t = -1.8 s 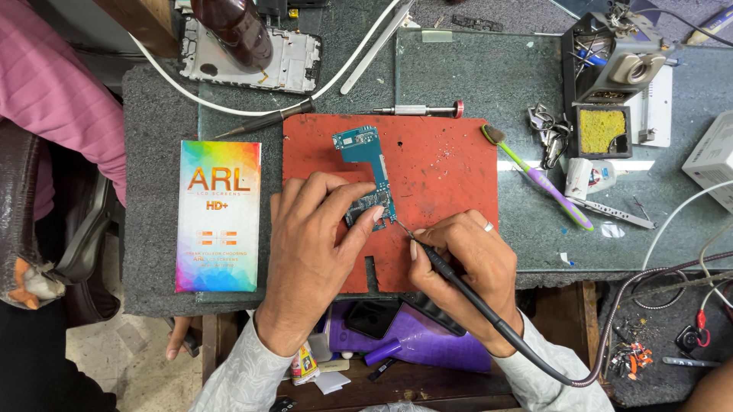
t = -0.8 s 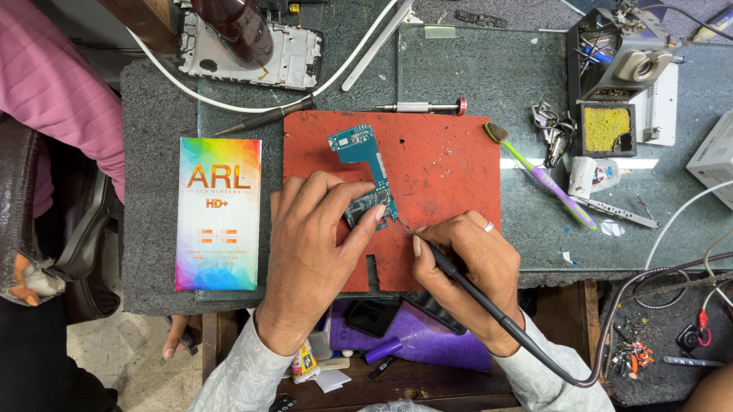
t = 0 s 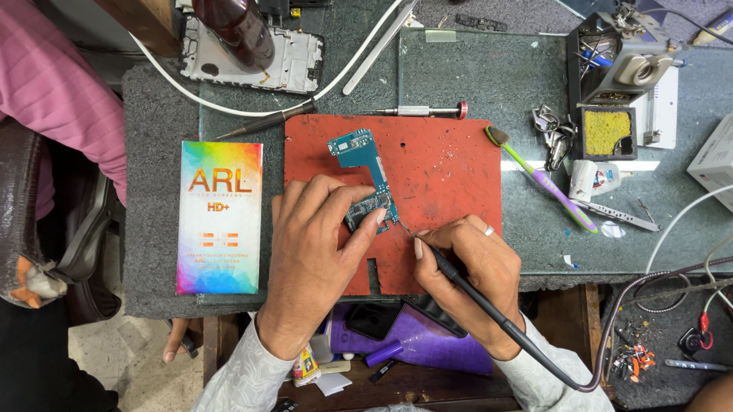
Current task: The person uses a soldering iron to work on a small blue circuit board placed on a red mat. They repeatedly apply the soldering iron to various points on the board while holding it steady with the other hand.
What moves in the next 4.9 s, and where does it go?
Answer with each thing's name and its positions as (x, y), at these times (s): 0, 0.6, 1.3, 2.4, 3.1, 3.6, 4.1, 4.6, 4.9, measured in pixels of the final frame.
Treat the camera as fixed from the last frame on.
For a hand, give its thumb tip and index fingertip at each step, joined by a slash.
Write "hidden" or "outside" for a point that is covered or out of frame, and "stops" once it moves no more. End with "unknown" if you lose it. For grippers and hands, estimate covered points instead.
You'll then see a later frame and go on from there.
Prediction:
black corded soldering iron: (473, 294) (468, 287) (473, 287) (451, 303) (446, 290) stops
right hand: (419, 245)/(429, 244) (417, 243)/(428, 243) (422, 238)/(434, 238) (409, 246)/(408, 227) stops

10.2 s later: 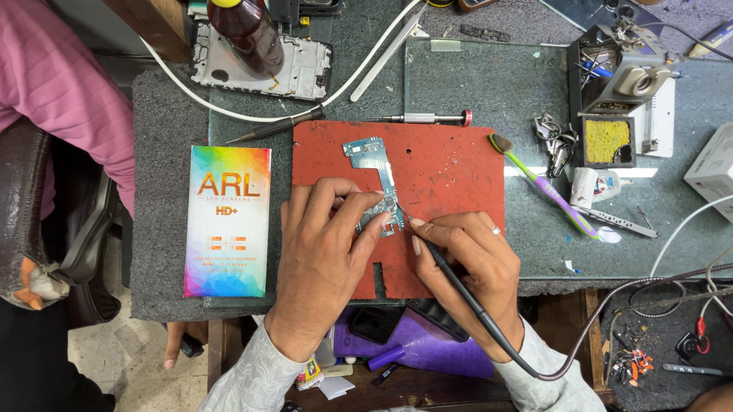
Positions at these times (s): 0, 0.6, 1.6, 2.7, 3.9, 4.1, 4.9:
blue L-shaped circuit board: (387, 182) (387, 182) (409, 199) stops
black corded soldering iron: (462, 288) (470, 285) (501, 274) (490, 277) (487, 284) stops
left hand: (389, 222)/(378, 200) (397, 228)/(378, 199) (375, 256)/(387, 204) (385, 243)/(365, 177) (382, 233)/(375, 175) stops
right hand: (418, 244)/(418, 227) (425, 238)/(425, 222) (429, 241)/(439, 234) (425, 242)/(436, 238) (423, 246)/(434, 244) stops

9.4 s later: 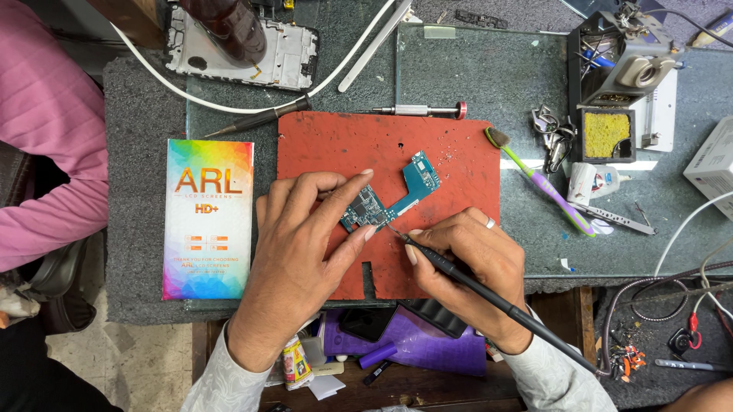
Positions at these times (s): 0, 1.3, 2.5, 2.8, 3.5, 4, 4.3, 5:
left hand: (370, 235)/(368, 172) (371, 234)/(366, 173) (370, 234)/(367, 173) (371, 235)/(366, 174) (370, 235)/(367, 173) (365, 228)/(366, 173) (362, 224)/(366, 173) (361, 223)/(366, 174)

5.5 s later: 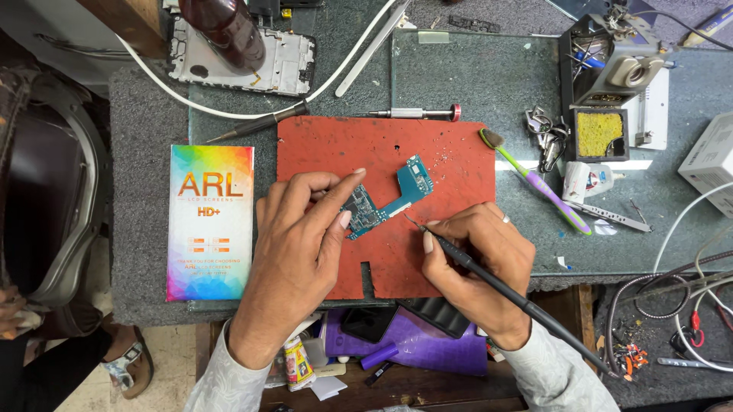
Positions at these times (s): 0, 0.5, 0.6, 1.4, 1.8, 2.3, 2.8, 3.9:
left hand: (349, 218)/(361, 173) (358, 222)/(356, 175) (364, 226)/(354, 175) stops
right hand: (430, 236)/(441, 233) (427, 230)/(435, 228) (427, 230)/(435, 228) (425, 231)/(435, 229) (420, 236)/(431, 232) (417, 239)/(428, 234) (415, 238)/(426, 235) (425, 234)/(434, 231)

